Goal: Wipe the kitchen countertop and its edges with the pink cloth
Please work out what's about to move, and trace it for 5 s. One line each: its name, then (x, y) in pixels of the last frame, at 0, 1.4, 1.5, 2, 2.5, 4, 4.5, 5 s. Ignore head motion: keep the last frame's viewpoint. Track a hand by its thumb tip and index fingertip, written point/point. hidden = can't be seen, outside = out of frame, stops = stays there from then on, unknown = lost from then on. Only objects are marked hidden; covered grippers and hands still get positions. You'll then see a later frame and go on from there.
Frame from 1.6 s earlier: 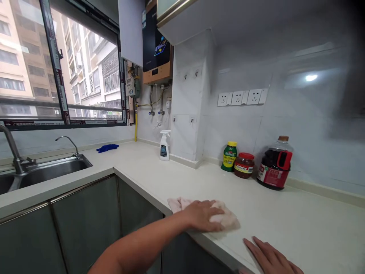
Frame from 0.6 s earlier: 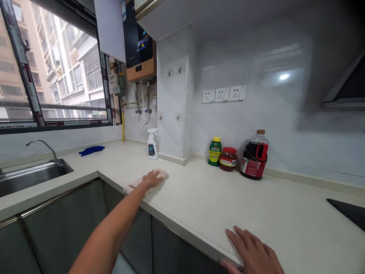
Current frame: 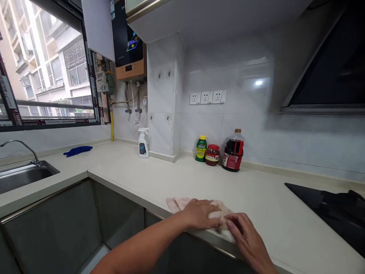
pink cloth: (202, 215) (214, 222) (213, 222) (211, 223) (214, 222) (211, 222) (211, 222) (204, 221)
left hand: (223, 225)/(223, 213) (236, 241)/(236, 226) (236, 241)/(235, 226) (233, 235)/(232, 221) (231, 236)/(229, 221) unknown
right hand: (228, 222)/(224, 223) outside/(315, 262) outside/(313, 261) outside/(316, 260) outside/(315, 261) unknown

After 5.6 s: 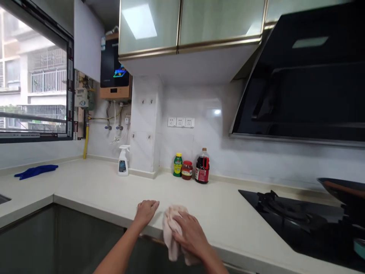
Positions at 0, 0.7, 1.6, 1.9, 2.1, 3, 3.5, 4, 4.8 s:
pink cloth: (177, 232) (179, 227) (252, 227) (232, 227) (186, 221) (273, 250) (203, 233) (219, 240) (301, 263)
left hand: (158, 201)/(158, 206) (160, 203)/(160, 203) (162, 205)/(160, 205) (164, 208)/(162, 204) (160, 209)/(163, 206) (159, 205)/(161, 203) (161, 206)/(160, 204) (160, 205)/(160, 203) (164, 205)/(160, 206)
right hand: (176, 231)/(172, 218) (167, 224)/(170, 210) (250, 221)/(245, 214) (221, 222)/(225, 214) (179, 223)/(180, 209) (275, 244)/(266, 234) (197, 237)/(198, 226) (221, 260)/(215, 238) outside/(289, 252)

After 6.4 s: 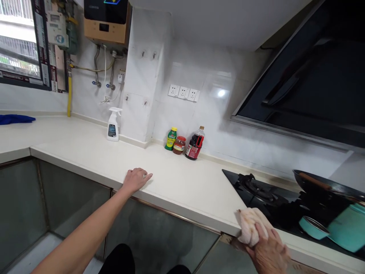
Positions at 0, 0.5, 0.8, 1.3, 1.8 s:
pink cloth: (254, 227) (164, 197) (162, 195) (160, 199) (194, 212)
left hand: (151, 175)/(147, 176) (150, 174)/(148, 174) (156, 187)/(158, 177) (169, 208)/(166, 190) (204, 228)/(204, 209)
right hand: (247, 239)/(254, 223) (154, 209)/(159, 191) (146, 204)/(150, 187) (200, 199)/(197, 193) (211, 206)/(206, 201)

